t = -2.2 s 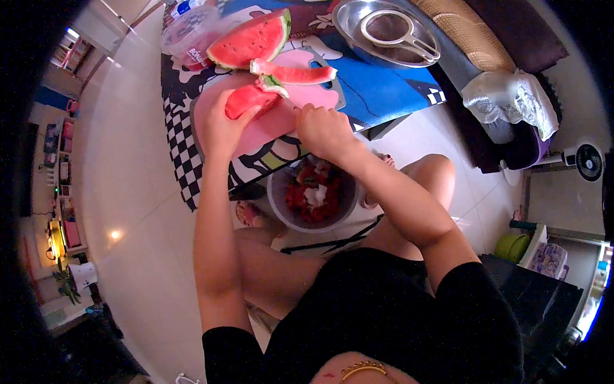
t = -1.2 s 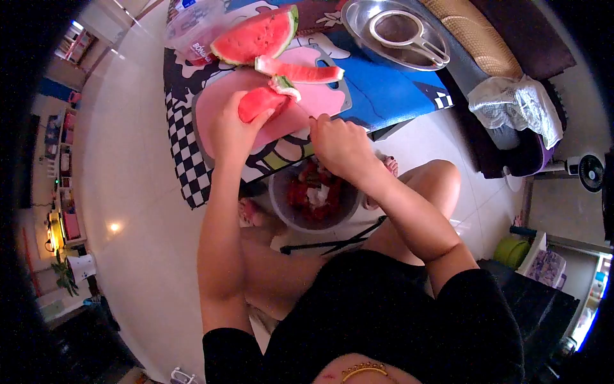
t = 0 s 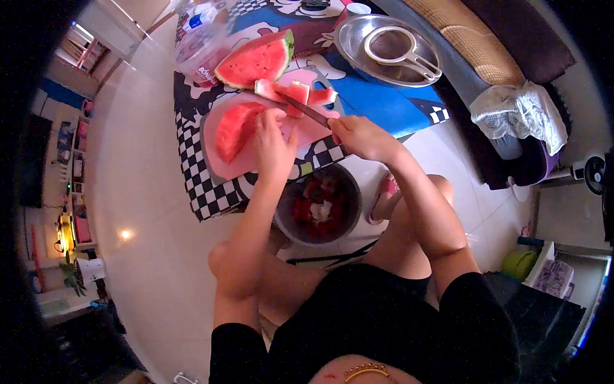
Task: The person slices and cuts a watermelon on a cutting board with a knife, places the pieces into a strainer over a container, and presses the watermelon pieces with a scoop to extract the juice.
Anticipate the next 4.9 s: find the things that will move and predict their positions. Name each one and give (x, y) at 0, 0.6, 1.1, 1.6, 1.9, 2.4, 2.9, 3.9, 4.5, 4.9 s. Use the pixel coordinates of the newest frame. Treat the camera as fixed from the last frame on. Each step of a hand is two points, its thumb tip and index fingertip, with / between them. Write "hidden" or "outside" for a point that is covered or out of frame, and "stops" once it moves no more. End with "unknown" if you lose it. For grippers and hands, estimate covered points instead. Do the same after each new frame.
knife with red handle: (311, 113) (309, 131) (351, 128) (343, 85) (321, 102) (307, 145) (303, 133) (318, 108) (304, 107) (297, 109)
peeled chunk of watermelon flesh: (236, 129) (236, 129) (236, 129) (236, 129) (236, 129) (236, 129) (236, 129) (271, 103) (275, 112) (271, 113)
long watermelon rind strip: (296, 94) (296, 94) (299, 93) (311, 135) (323, 173) hidden hidden hidden hidden hidden
shorter watermelon rind strip: (297, 97) (297, 97) (303, 92) (318, 127) (317, 175) hidden hidden hidden hidden hidden
left hand: (295, 129)/(282, 115) (312, 113)/(293, 102) (323, 100)/(314, 76) (342, 140)/(319, 109) (345, 185)/(316, 151) (335, 207)/(327, 186) (305, 174)/(306, 158) (265, 121)/(260, 99) (284, 129)/(260, 104) (278, 131)/(250, 107)
right hand: (328, 124)/(340, 138) (360, 191)/(363, 180) (384, 200)/(390, 183) (382, 107)/(395, 104) (356, 119)/(360, 127) (341, 161)/(340, 169) (332, 149)/(333, 157) (345, 128)/(339, 140) (326, 129)/(336, 132) (321, 130)/(325, 128)

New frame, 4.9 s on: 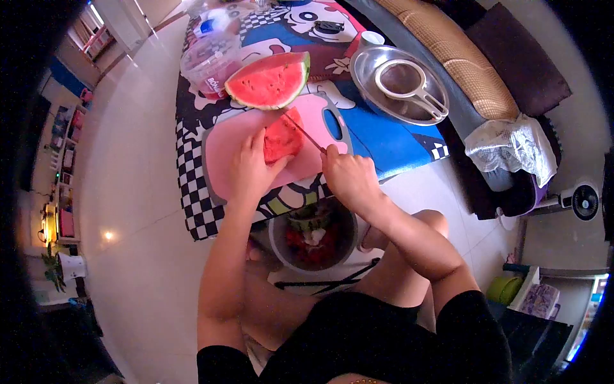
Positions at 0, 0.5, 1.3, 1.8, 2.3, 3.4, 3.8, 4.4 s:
right hand: (332, 162)/(336, 160) (333, 157)/(336, 155) (337, 154)/(345, 156) (330, 155)/(343, 154) (336, 157)/(342, 156) (321, 162)/(332, 161) (323, 157)/(334, 157) (317, 162)/(330, 163)

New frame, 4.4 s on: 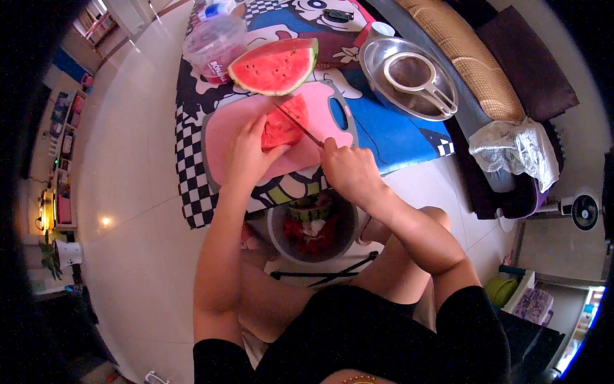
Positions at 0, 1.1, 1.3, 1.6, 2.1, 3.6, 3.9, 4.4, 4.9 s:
knife with red handle: (306, 132) (298, 136) (301, 139) (302, 145) (297, 137) (288, 133) (284, 145) (287, 149) (282, 139)
left hand: (282, 147)/(262, 115) (264, 152)/(248, 124) (264, 151)/(249, 123) (263, 151)/(249, 123) (260, 152)/(246, 125) (258, 151)/(246, 127) (255, 152)/(240, 134) (253, 153)/(240, 134) (248, 151)/(240, 133)
right hand: (322, 152)/(335, 153) (317, 158)/(330, 159) (316, 160)/(328, 160) (312, 160)/(325, 163) (313, 157)/(326, 157) (307, 156)/(321, 155) (303, 162)/(316, 162) (300, 164)/(313, 164) (301, 159)/(314, 156)

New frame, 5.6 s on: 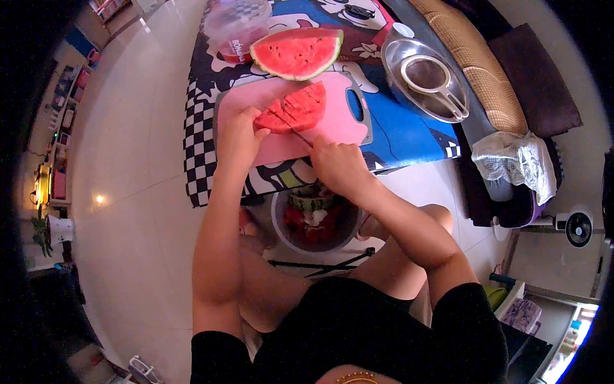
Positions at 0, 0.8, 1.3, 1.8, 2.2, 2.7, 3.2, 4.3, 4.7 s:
knife with red handle: (298, 134) (290, 125) (294, 140) (325, 121) (353, 105) (347, 111) (372, 102) (313, 104) (309, 108)
left hand: (264, 131)/(258, 114) (257, 129)/(252, 119) (258, 130)/(251, 118) (266, 134)/(256, 115) (280, 137)/(258, 113) (303, 139)/(265, 105) (305, 130)/(262, 100) (291, 135)/(266, 104) (287, 135)/(271, 94)
right hand: (311, 151)/(324, 153) (311, 147)/(324, 148) (307, 156)/(320, 159) (344, 147)/(355, 147) (369, 127)/(374, 131) (363, 126)/(364, 130) (390, 122)/(396, 122) (331, 112)/(318, 87) (327, 123)/(331, 102)

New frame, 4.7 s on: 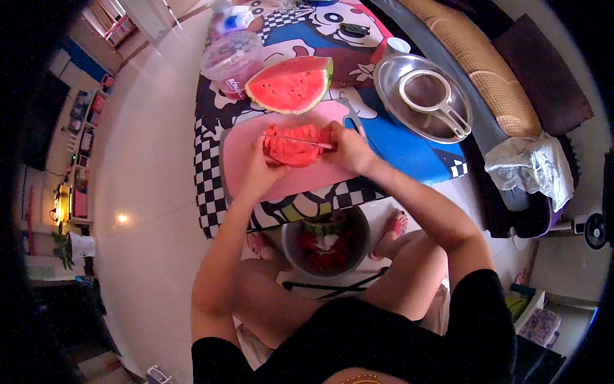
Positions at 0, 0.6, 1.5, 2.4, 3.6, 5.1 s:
knife with red handle: (307, 142) (303, 145) (327, 130) (304, 140) (318, 145) (308, 152)
left hand: (288, 170)/(269, 131) (271, 171)/(278, 118) (269, 166)/(274, 126) (268, 157)/(271, 144) (292, 168)/(288, 150) (280, 170)/(277, 156)
right hand: (325, 156)/(328, 133) (320, 170)/(315, 138) (348, 143)/(353, 137) (331, 146)/(326, 141) (352, 156)/(349, 150) (343, 164)/(339, 154)

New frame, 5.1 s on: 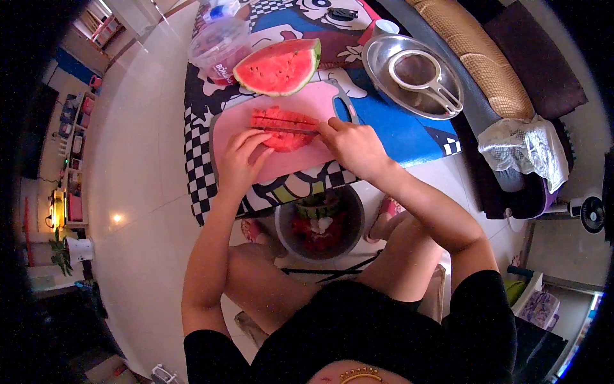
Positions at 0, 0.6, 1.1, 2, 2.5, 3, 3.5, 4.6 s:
knife with red handle: (297, 131) (308, 136) (312, 137) (297, 139) (305, 145) (308, 144) (348, 120) (335, 121)
left hand: (270, 150)/(267, 136) (271, 151)/(268, 135) (276, 152)/(279, 139) (271, 151)/(272, 144) (271, 151)/(273, 144) (269, 151)/(270, 142) (254, 144)/(257, 133) (213, 58)/(215, 68)
right hand: (334, 141)/(329, 132) (325, 145)/(326, 138) (328, 145)/(330, 138) (332, 151)/(329, 141) (329, 153)/(328, 146) (335, 150)/(334, 143) (374, 133)/(376, 131) (276, 170)/(260, 154)

